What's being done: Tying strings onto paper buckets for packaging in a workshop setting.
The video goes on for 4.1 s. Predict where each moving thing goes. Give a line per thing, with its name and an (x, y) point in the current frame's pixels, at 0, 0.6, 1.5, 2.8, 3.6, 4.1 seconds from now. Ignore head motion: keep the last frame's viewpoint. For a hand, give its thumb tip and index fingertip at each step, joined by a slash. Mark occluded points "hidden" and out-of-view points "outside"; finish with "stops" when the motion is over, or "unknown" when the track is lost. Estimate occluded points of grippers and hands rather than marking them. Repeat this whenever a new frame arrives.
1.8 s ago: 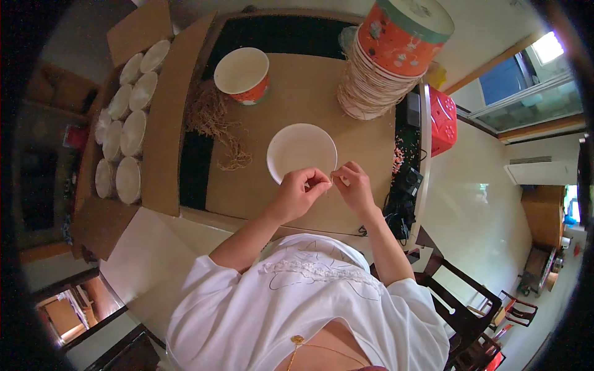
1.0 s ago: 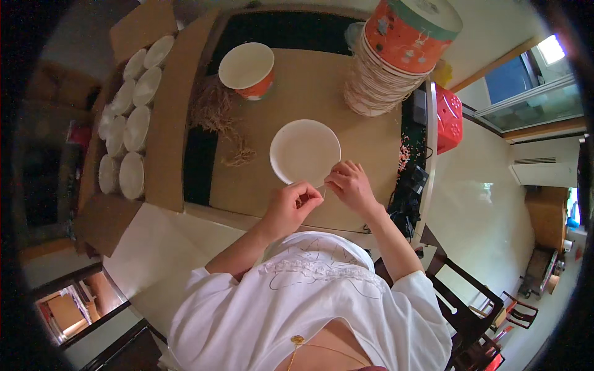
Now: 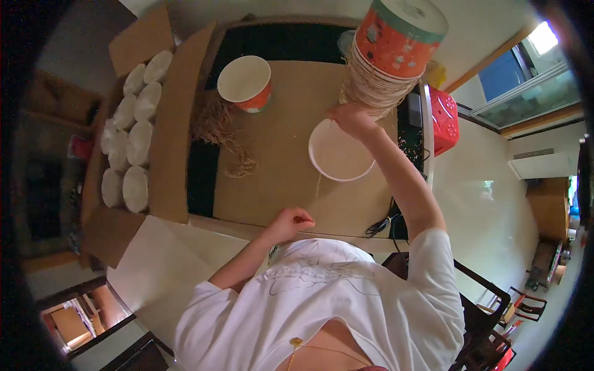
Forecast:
orange paper bucket with white inside: (342, 149) (333, 147) (312, 143) (333, 148) (324, 147) (320, 145)
piece of tan twine: (317, 190) (329, 193) (329, 187) (326, 187) (330, 172) (336, 169)
left hand: (312, 224)/(311, 222) (327, 211)/(329, 207) (328, 166)/(326, 164) (312, 160)/(317, 148) (335, 174)/(336, 169) (331, 178)/(330, 169)
right hand: (339, 119)/(336, 118) (330, 219)/(324, 210) (348, 230)/(349, 213) (343, 194)/(342, 191) (343, 171)/(351, 164) (344, 167)/(350, 162)

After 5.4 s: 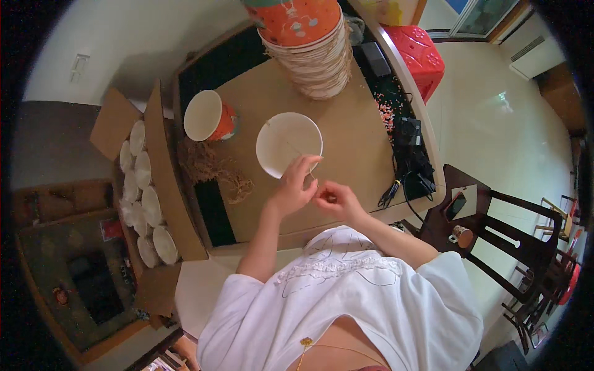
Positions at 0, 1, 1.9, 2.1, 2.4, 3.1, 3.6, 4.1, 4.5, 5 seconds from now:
orange paper bucket with white inside: (289, 145) (297, 146) (263, 161) (248, 170) (234, 179) stops
piece of tan twine: (311, 176) (306, 164) (318, 179) (317, 180) (319, 161) (277, 153) (317, 166) stops
left hand: (314, 177)/(317, 164) (307, 163)/(310, 156) (311, 160)/(309, 159) (308, 159)/(306, 157) (312, 181)/(313, 169) (292, 165)/(290, 163) (320, 179)/(311, 168) (309, 167)/(304, 167) (310, 176)/(314, 169) (314, 169)/(314, 170)
right hand: (316, 199)/(318, 200) (315, 161)/(318, 160) (319, 163)/(319, 158) (316, 163)/(316, 160) (317, 161)/(319, 158) (319, 163)/(318, 163) (317, 161)/(317, 158) (316, 160)/(316, 157) (316, 157)/(314, 155) (318, 165)/(316, 163)

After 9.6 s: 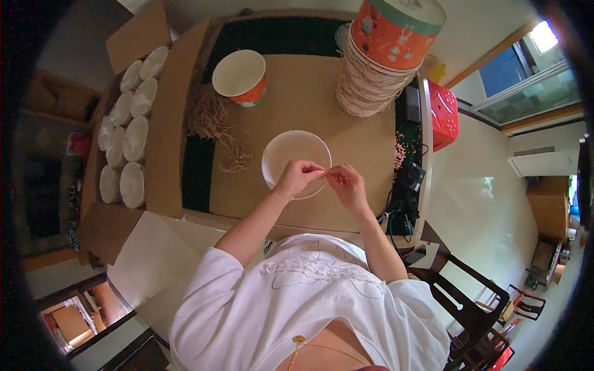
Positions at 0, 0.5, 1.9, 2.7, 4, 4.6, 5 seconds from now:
orange paper bucket with white inside: (296, 161) (296, 161) (296, 161) (296, 161) (296, 161) (298, 169) (301, 182)
piece of tan twine: (324, 174) (326, 174) (325, 175) (325, 174) (316, 171) (325, 179) (332, 185)
left hand: (322, 173)/(324, 172) (324, 175)/(324, 173) (321, 171)/(322, 174) (322, 171)/(323, 167) (310, 163)/(311, 168) (317, 180)/(314, 179) (324, 190)/(322, 192)

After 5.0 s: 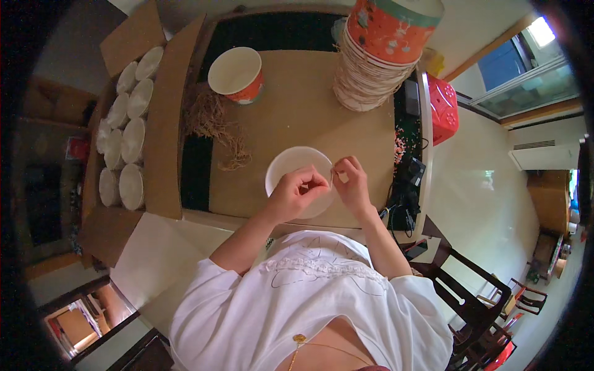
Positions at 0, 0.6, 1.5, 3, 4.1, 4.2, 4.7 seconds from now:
orange paper bucket with white inside: (299, 180) (310, 184) (389, 10) (394, 23) stops
orange paper bucket with white inside: (237, 75) (237, 75) (237, 75) (256, 86) (303, 141) stops
left hand: (323, 188)/(321, 189) (273, 161)/(272, 158) outside (271, 113)/(270, 106) (242, 147)/(240, 146) (245, 145)/(242, 146) (246, 130)/(244, 132)
right hand: (333, 175)/(336, 171) (342, 162)/(339, 159) (459, 17)/outside (415, 267)/(461, 210) outside outside/(411, 364) outside/(454, 367)

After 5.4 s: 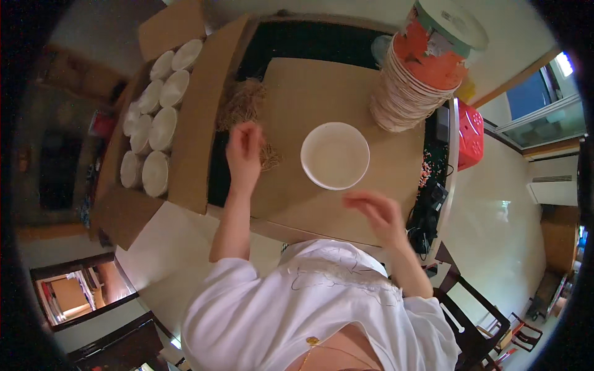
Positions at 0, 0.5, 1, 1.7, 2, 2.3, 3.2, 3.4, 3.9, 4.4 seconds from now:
piece of tan twine: (254, 148) (279, 187) (300, 218) (331, 229) (334, 230) (326, 228) (329, 229) (333, 231) (339, 230) (347, 223)
left hand: (257, 130)/(256, 130) (297, 213)/(297, 210) (318, 240)/(320, 240) (348, 210)/(350, 203) (347, 204)/(339, 205) (338, 178)/(339, 172) (340, 175)/(342, 167) (345, 174)/(347, 169) (351, 175)/(355, 169) (353, 178)/(359, 171)
right hand: (361, 201)/(347, 198) (295, 186)/(286, 194) (364, 195)/(353, 203) (344, 218)/(355, 190) (351, 214)/(354, 211) (353, 195)/(355, 195) (347, 193)/(352, 189) (349, 199)/(352, 194) (358, 195)/(362, 190) (365, 182)/(368, 179)

